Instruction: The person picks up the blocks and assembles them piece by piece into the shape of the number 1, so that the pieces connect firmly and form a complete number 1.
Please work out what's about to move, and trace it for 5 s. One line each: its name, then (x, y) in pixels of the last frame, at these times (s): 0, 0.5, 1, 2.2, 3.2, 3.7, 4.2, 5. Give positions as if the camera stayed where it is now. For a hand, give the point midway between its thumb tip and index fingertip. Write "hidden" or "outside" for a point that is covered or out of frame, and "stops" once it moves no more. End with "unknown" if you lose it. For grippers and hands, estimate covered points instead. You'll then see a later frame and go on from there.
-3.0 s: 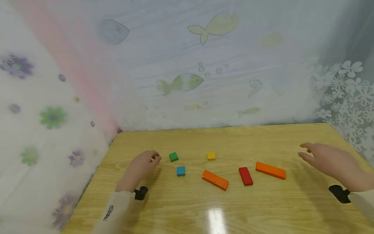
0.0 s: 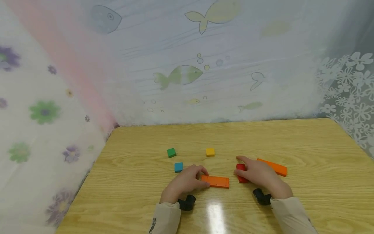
long orange block: (215, 182) (218, 188) (222, 189) (224, 196) (225, 198) (225, 199) (225, 200) (225, 202)
red rectangular block: (242, 174) (241, 172) (234, 172) (224, 180) (225, 182) (224, 183) (224, 184) (225, 186)
left hand: (208, 180) (210, 186) (213, 185) (213, 191) (214, 193) (214, 193) stops
right hand: (233, 164) (235, 166) (228, 167) (217, 175) (222, 178) stops

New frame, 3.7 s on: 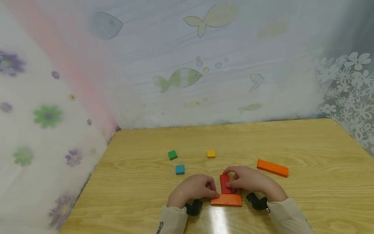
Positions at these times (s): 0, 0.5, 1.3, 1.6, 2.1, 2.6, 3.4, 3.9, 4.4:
right hand: (222, 179) (222, 180) (222, 182) (221, 182) (225, 172) (231, 165) (246, 157) (254, 154) (265, 151)

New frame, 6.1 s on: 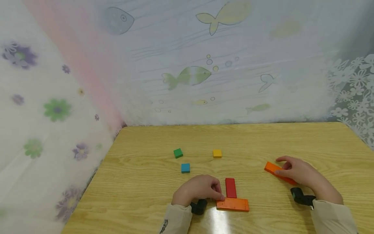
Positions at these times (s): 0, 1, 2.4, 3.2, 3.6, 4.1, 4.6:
long orange block: (280, 174) (280, 173) (274, 173) (274, 172) (273, 172) (271, 170) (268, 168)
right hand: (273, 166) (275, 165) (268, 161) (267, 164) (266, 163) (264, 161) (263, 159)

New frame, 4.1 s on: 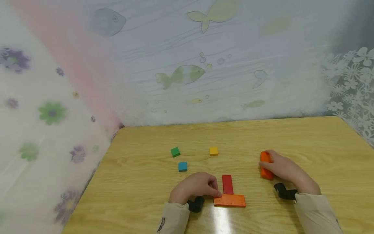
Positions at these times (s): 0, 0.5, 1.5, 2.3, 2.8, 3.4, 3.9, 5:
long orange block: (266, 166) (264, 164) (254, 163) (250, 162) (244, 161) (238, 159) (233, 158) (232, 160)
right hand: (260, 157) (259, 155) (250, 153) (246, 153) (240, 153) (235, 152) (230, 150) (225, 153)

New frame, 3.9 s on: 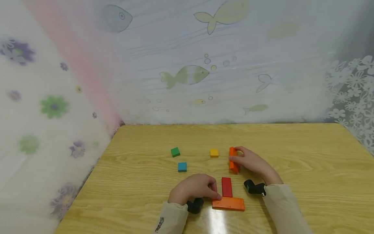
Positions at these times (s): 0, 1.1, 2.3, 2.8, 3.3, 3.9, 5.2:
long orange block: (233, 161) (231, 163) (227, 164) stops
right hand: (230, 152) (225, 156) (225, 157) (223, 157) stops

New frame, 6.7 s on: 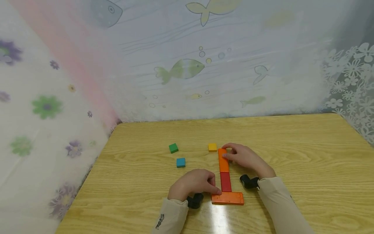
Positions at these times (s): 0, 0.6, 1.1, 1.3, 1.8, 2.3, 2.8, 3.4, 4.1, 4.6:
small yellow square block: (212, 148) (212, 148) (212, 148) (212, 148) (212, 148) (212, 146) (213, 145) (215, 145) (219, 142) (220, 144)
left hand: (215, 191) (215, 191) (215, 190) (215, 190) (214, 190) (215, 190) (215, 190) (217, 184) stops
right hand: (220, 152) (223, 148) (217, 144) (214, 143) (209, 144) (210, 147) (211, 146) (213, 144) (219, 140) (218, 141)

